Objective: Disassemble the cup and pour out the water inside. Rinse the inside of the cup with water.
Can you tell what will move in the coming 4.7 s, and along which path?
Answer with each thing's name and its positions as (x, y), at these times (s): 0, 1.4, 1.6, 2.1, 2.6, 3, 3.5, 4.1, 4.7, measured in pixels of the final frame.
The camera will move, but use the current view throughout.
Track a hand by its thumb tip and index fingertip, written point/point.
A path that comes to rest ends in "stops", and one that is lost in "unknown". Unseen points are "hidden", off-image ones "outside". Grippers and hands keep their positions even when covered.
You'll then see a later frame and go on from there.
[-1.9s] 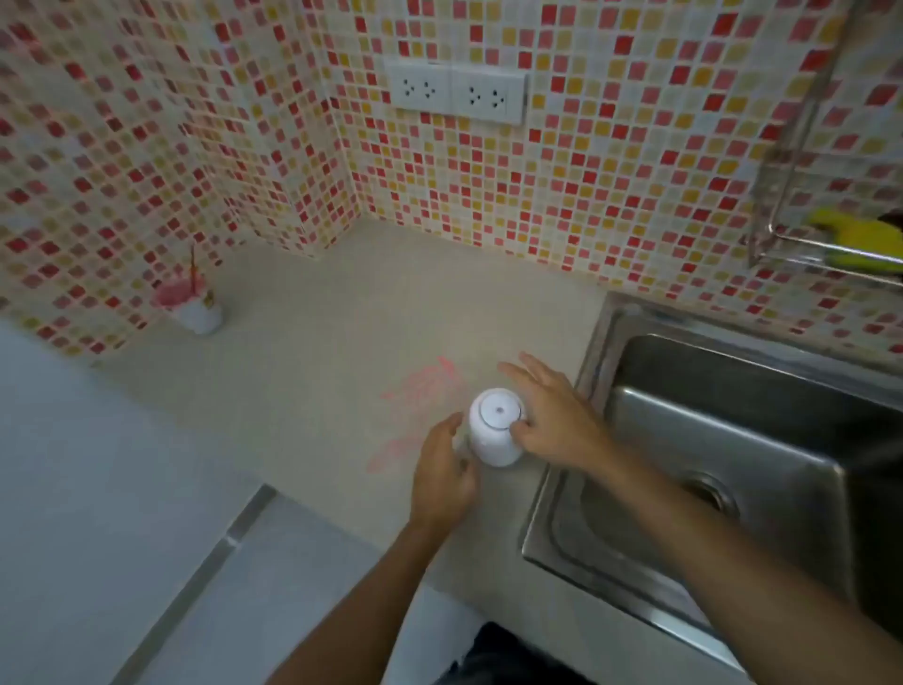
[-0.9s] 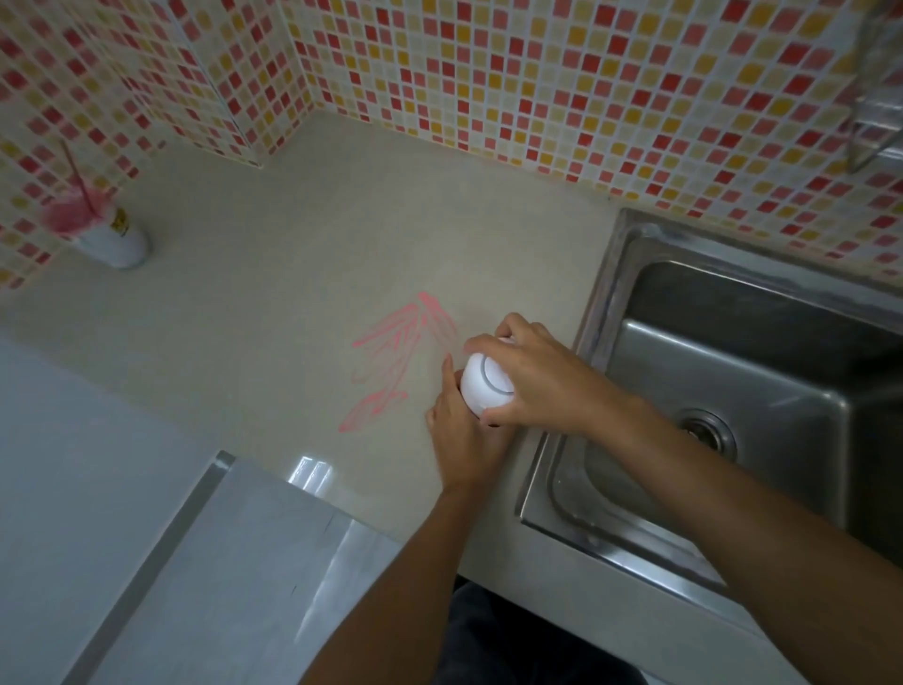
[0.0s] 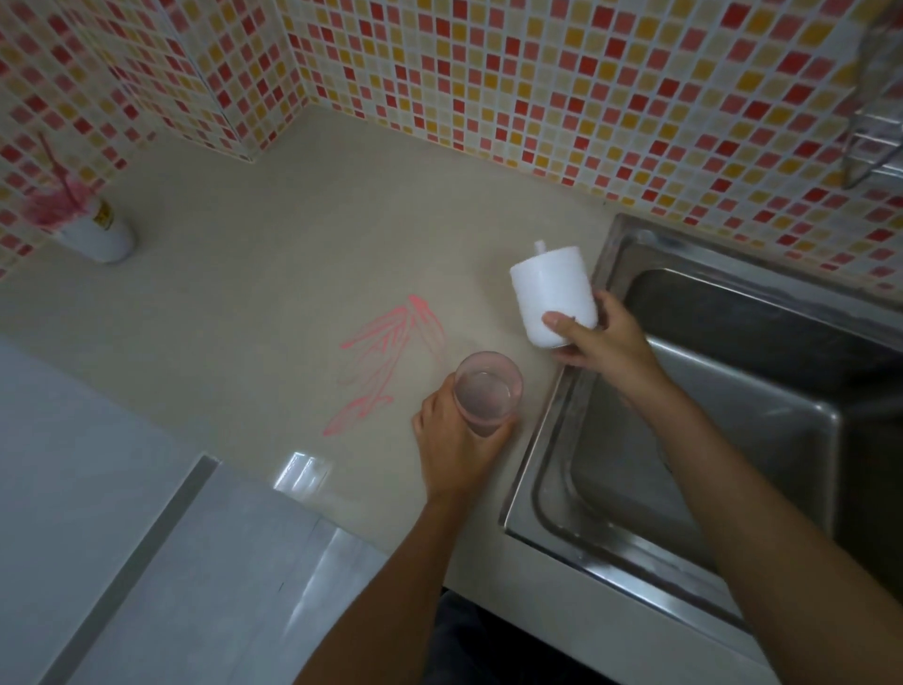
white plastic cup cover: (553, 295) (524, 327) stops
clear plastic cup: (487, 391) (604, 446) (678, 469) (703, 475) (723, 460) (836, 445) outside outside outside
small white and pink toothbrush: (539, 247) (531, 319) stops
left hand: (515, 413)/(458, 372) (626, 478)/(590, 405) (692, 500)/(687, 451) (659, 487)/(704, 442) (687, 477)/(724, 422) (829, 471)/(818, 394) outside outside outside
right hand: (545, 319)/(572, 292) (697, 538)/(748, 503) (742, 543)/(800, 515) (791, 560)/(828, 543) (819, 562)/(844, 533) outside outside outside outside

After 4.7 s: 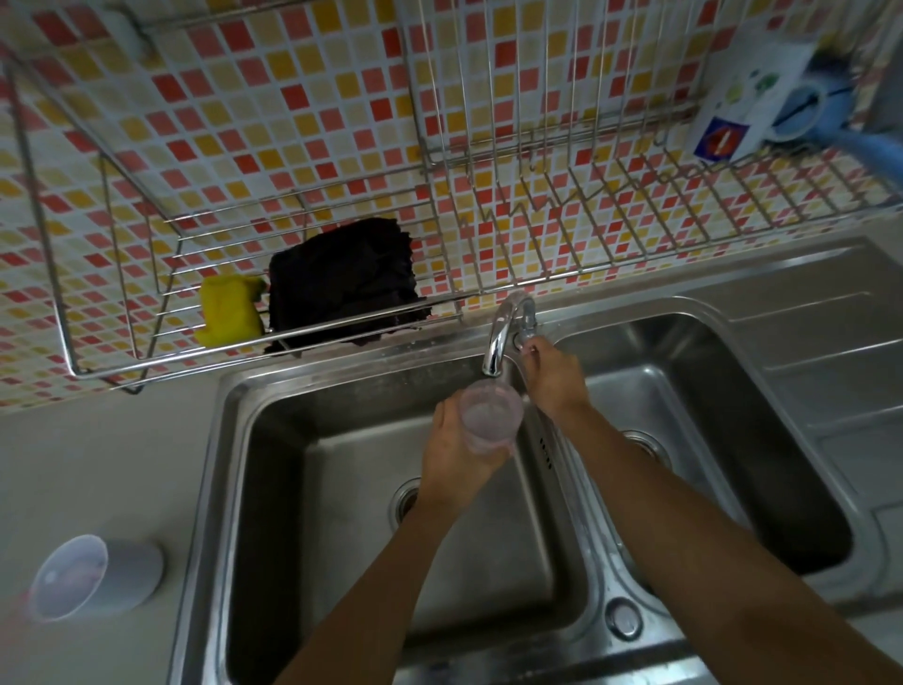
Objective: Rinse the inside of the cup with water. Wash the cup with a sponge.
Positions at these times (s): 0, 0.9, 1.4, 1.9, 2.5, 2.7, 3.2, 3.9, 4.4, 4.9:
clear plastic cup: (490, 415) (478, 414) (424, 460) (397, 486) (361, 520) (348, 533) (218, 477) (166, 474) (271, 464) (304, 459)
yellow sponge: (231, 311) (231, 311) (231, 311) (231, 311) (231, 311) (231, 311) (194, 294) (199, 357) (306, 474) (343, 451)
left hand: (517, 452)/(476, 393) (505, 451)/(464, 395) (418, 491)/(403, 437) (370, 482)/(397, 432) (336, 523)/(349, 456) (325, 561)/(319, 497) (243, 504)/(180, 454) (178, 509)/(128, 444) (276, 496)/(251, 428) (304, 490)/(290, 419)
right hand: (529, 348)/(529, 351) (523, 379)/(544, 349) (538, 450)/(550, 421) (540, 450)/(549, 418) (527, 467)/(538, 431) (482, 524)/(490, 478) (135, 312)/(138, 267) (126, 414)/(100, 393) (294, 509)/(262, 504) (348, 480)/(314, 477)

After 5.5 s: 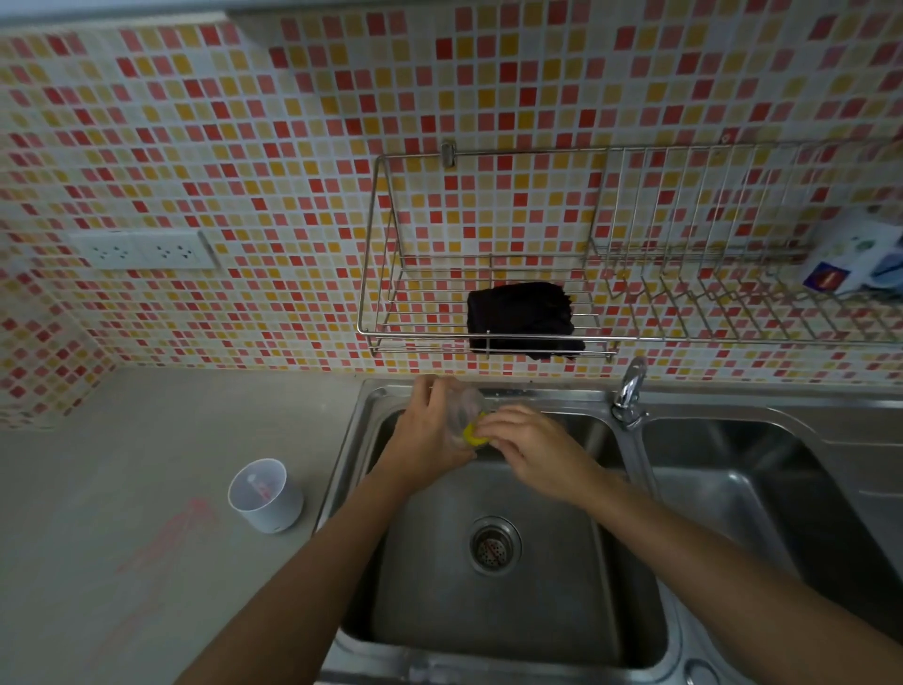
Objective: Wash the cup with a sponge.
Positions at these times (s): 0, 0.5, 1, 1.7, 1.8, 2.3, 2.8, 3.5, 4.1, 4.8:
yellow sponge: (474, 434) (481, 426) (478, 441) (483, 435) (483, 434) (474, 432) (480, 440) (484, 433) (491, 459) (470, 431)
left hand: (480, 453)/(459, 388) (474, 455)/(469, 389) (466, 454)/(474, 392) (465, 461)/(475, 396) (465, 461)/(473, 394) (478, 456)/(458, 389) (471, 454)/(466, 394) (465, 462)/(468, 395) (477, 451)/(464, 387) (461, 450)/(461, 382)
right hand: (490, 442)/(472, 430) (494, 453)/(473, 436) (490, 456)/(468, 443) (507, 461)/(481, 448) (509, 467)/(483, 448) (490, 441)/(467, 429) (497, 458)/(470, 449) (501, 461)/(479, 446) (481, 440)/(460, 434) (484, 444)/(460, 429)

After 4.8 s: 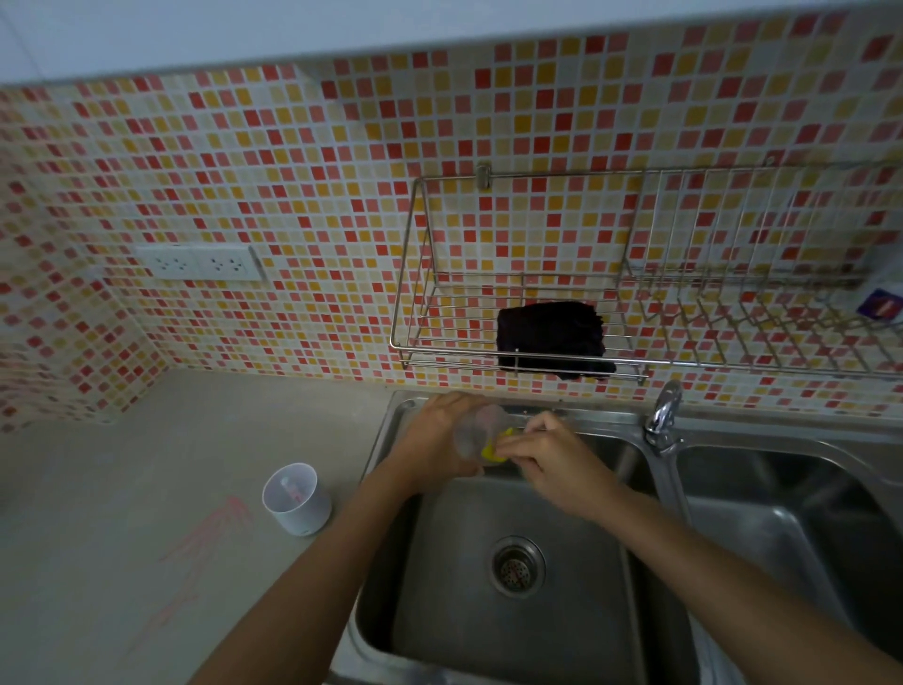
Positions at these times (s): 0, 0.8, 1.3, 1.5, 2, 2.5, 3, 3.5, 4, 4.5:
clear plastic cup: (481, 432) (487, 429) (491, 425) (497, 434) (501, 429) (487, 426) (480, 437) (492, 447) (487, 452) (492, 447)
yellow sponge: (497, 448) (504, 461) (507, 416) (510, 421) (518, 432) (500, 454) (488, 449) (505, 443) (503, 469) (508, 457)
left hand: (486, 467)/(489, 399) (502, 468)/(489, 397) (499, 460)/(502, 394) (504, 462)/(509, 405) (507, 464)/(512, 390) (495, 463)/(486, 396) (493, 468)/(490, 404) (490, 479)/(498, 416) (484, 490)/(497, 419) (496, 481)/(499, 408)
right hand: (509, 461)/(486, 445) (506, 455)/(483, 445) (523, 462)/(496, 447) (510, 460)/(485, 456) (535, 468)/(509, 445) (509, 450)/(485, 439) (509, 460)/(483, 450) (522, 485)/(498, 466) (520, 480)/(491, 465) (523, 484)/(503, 469)

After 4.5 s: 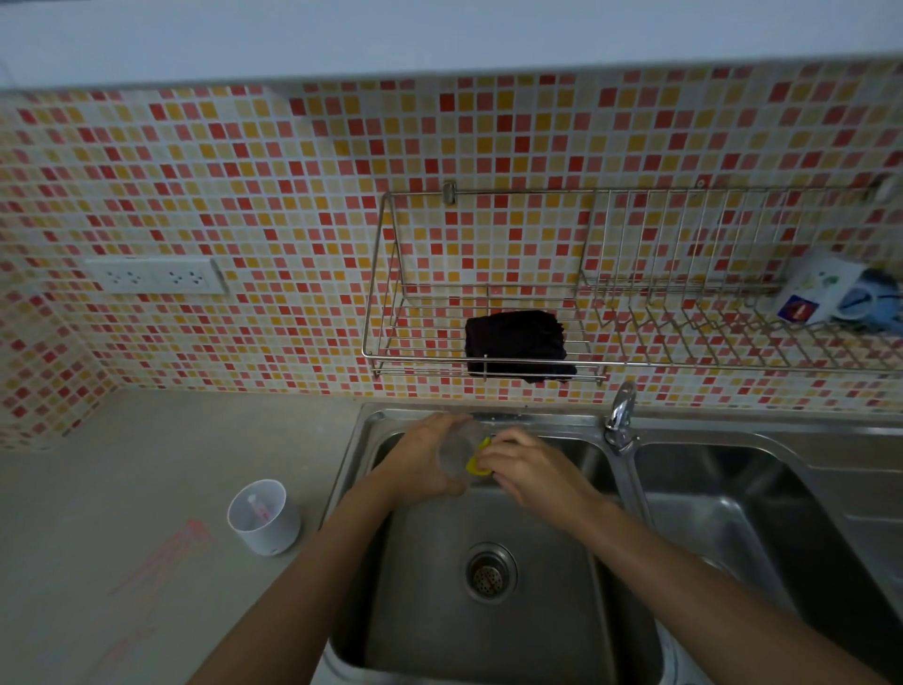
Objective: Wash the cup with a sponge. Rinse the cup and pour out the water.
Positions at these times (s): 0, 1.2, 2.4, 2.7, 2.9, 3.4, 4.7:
clear plastic cup: (464, 451) (424, 444) (472, 455) (542, 463) (573, 462) (594, 468) (589, 473)
yellow sponge: (480, 459) (470, 373) (438, 346) stops
left hand: (469, 483)/(469, 413) (435, 477)/(424, 407) (482, 493)/(472, 433) (550, 497)/(541, 437) (583, 493)/(570, 433) (608, 503)/(591, 441) (607, 505)/(579, 446)
right hand: (494, 485)/(475, 471) (464, 365)/(461, 348) (575, 487)/(571, 485) (617, 445)/(624, 434) (618, 458)/(607, 435) (604, 476)/(590, 447) (617, 473)/(595, 446)

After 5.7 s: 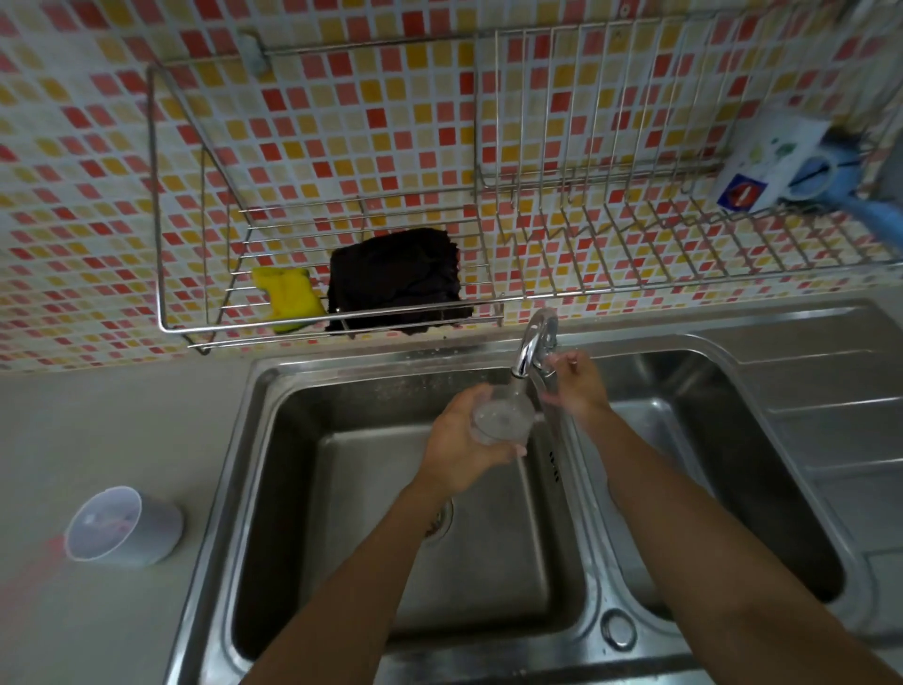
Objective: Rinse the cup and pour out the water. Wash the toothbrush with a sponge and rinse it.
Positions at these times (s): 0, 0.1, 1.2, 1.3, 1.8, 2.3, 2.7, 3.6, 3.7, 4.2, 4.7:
clear plastic cup: (502, 417) (482, 430) (324, 550) (310, 561) (203, 601) (57, 656) (24, 675) (21, 682) stops
small white and pink toothbrush: (106, 523) (106, 523) (106, 523) (106, 523) (106, 523) (106, 523) (106, 523) (101, 514) (90, 505) (162, 409) (258, 391)
yellow sponge: (289, 297) (289, 297) (289, 297) (289, 297) (289, 297) (289, 297) (289, 297) (289, 297) (289, 297) (266, 277) (263, 253)
left hand: (522, 453)/(493, 394) (503, 463)/(472, 403) (355, 589)/(379, 532) (350, 589)/(376, 536) (324, 616)/(340, 554) (134, 645)/(55, 613) (94, 674)/(32, 636) (62, 514)/(85, 504) (50, 501)/(69, 491) (116, 427)/(121, 406) (217, 414)/(218, 404)
right hand: (552, 355)/(553, 361) (557, 359)/(559, 367) (462, 582)/(477, 541) (462, 582)/(477, 540) (454, 587)/(471, 544) (268, 588)/(293, 530) (102, 574)/(150, 479) (85, 567)/(128, 481) (88, 566)/(127, 477) (234, 278)/(237, 249) (224, 266)/(217, 220)

